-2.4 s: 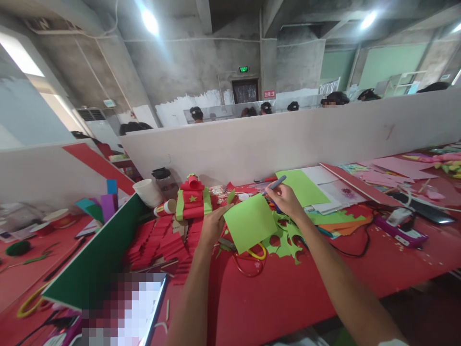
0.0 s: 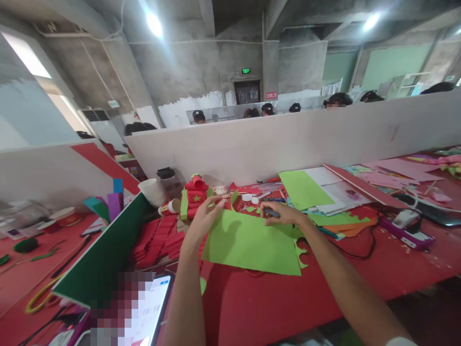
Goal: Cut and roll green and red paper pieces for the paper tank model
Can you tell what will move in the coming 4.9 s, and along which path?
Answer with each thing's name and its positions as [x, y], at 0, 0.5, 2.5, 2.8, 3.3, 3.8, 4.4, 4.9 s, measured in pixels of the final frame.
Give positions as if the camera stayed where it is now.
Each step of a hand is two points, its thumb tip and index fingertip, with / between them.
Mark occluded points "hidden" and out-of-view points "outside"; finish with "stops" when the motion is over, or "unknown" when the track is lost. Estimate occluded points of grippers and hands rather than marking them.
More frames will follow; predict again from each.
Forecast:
light green paper sheet: [252, 243] [253, 232] [251, 255] [257, 252] stops
gray marker pen: [272, 212] [265, 210] [262, 227] [261, 228] [256, 220] stops
yellow-handled scissors: [252, 252] [252, 252] hidden [213, 227] stops
left hand: [221, 203]/[222, 197] [230, 237]/[233, 235] unknown
right hand: [266, 226]/[264, 218] [263, 212]/[258, 211] [265, 229]/[258, 233] [258, 228]/[256, 233] [246, 220]/[245, 223] [249, 223]/[251, 227] stops

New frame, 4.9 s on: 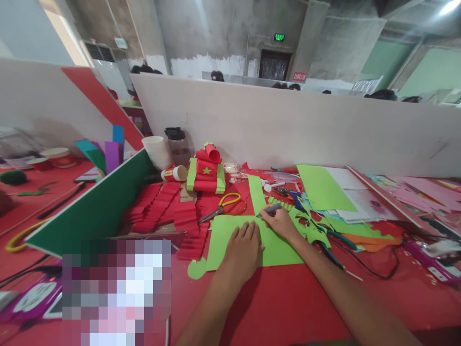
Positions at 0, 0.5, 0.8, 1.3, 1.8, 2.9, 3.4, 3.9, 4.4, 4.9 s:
light green paper sheet: [265, 242] [265, 242] [265, 243] [265, 241] [264, 241] [263, 242] [263, 242] [263, 240] [253, 220] [254, 222]
gray marker pen: [270, 210] [271, 210] [271, 210] [276, 210] [274, 217] [273, 220] [277, 214] [264, 202] [259, 187] [270, 208]
right hand: [262, 213]/[262, 217] [262, 213]/[263, 218] [262, 215]/[264, 220] [266, 213]/[267, 214] [267, 217]/[265, 219] [267, 221]/[266, 224] [269, 214]/[263, 211] [263, 221]/[260, 215] [261, 202]/[256, 199] [266, 205]/[262, 208]

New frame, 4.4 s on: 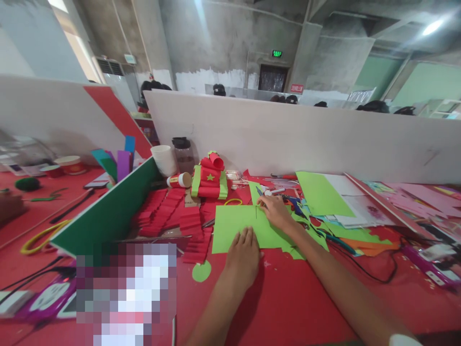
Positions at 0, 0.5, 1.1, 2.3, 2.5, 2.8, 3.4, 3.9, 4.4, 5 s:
gray marker pen: [260, 193] [271, 213] [270, 215] [271, 216] [270, 216] [272, 216] [272, 221] [272, 222] [272, 224] [274, 226]
right hand: [262, 208]/[257, 205] [266, 210]/[263, 213] [264, 215]/[263, 218] [264, 216]/[264, 221] [265, 216]/[264, 222] [265, 216]/[265, 221] [267, 221]/[265, 221] [267, 222]/[266, 226] stops

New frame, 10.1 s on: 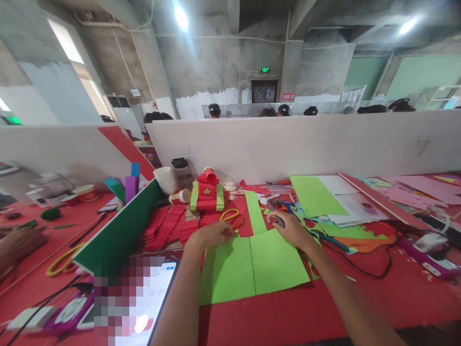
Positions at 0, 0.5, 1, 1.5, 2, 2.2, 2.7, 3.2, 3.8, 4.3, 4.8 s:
light green paper sheet: [253, 264] [257, 258] [257, 258] [257, 258] [257, 258] [257, 257] [254, 243] stops
gray marker pen: [278, 220] [283, 216] [287, 211] [288, 205] [271, 228] [271, 229] [265, 228] [266, 229] [267, 233] [267, 236] [267, 239]
right hand: [274, 223]/[267, 217] [279, 219]/[273, 214] [284, 212]/[277, 206] [282, 206]/[276, 206] [265, 232]/[267, 234] [264, 231]/[267, 234] [262, 229]/[261, 229] [263, 230]/[262, 231] [264, 233]/[264, 236] [265, 235]/[265, 238] [265, 239]/[265, 242]

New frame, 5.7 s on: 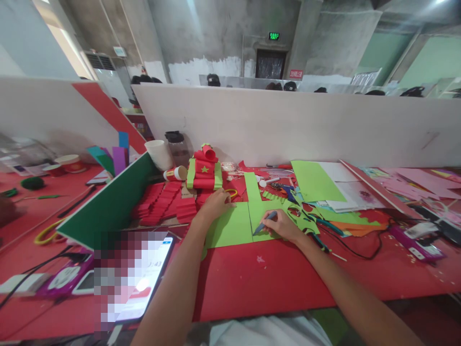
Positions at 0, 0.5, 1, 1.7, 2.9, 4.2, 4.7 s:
gray marker pen: [265, 223] [264, 226] [265, 224] [267, 200] [261, 206] hidden hidden
yellow-handled scissors: [232, 193] [232, 193] [232, 193] [232, 193] [232, 193] [227, 178] [241, 184]
left hand: [234, 205]/[229, 205] [234, 205]/[229, 205] [234, 204]/[228, 205] [239, 203]/[242, 191] [259, 206]/[256, 212] [230, 193]/[234, 187] [241, 196]/[248, 190]
right hand: [263, 222]/[262, 226] [263, 225]/[262, 229] [264, 225]/[263, 227] [270, 201]/[266, 199] [261, 206]/[259, 204] [267, 203]/[263, 197] [265, 202]/[260, 198]

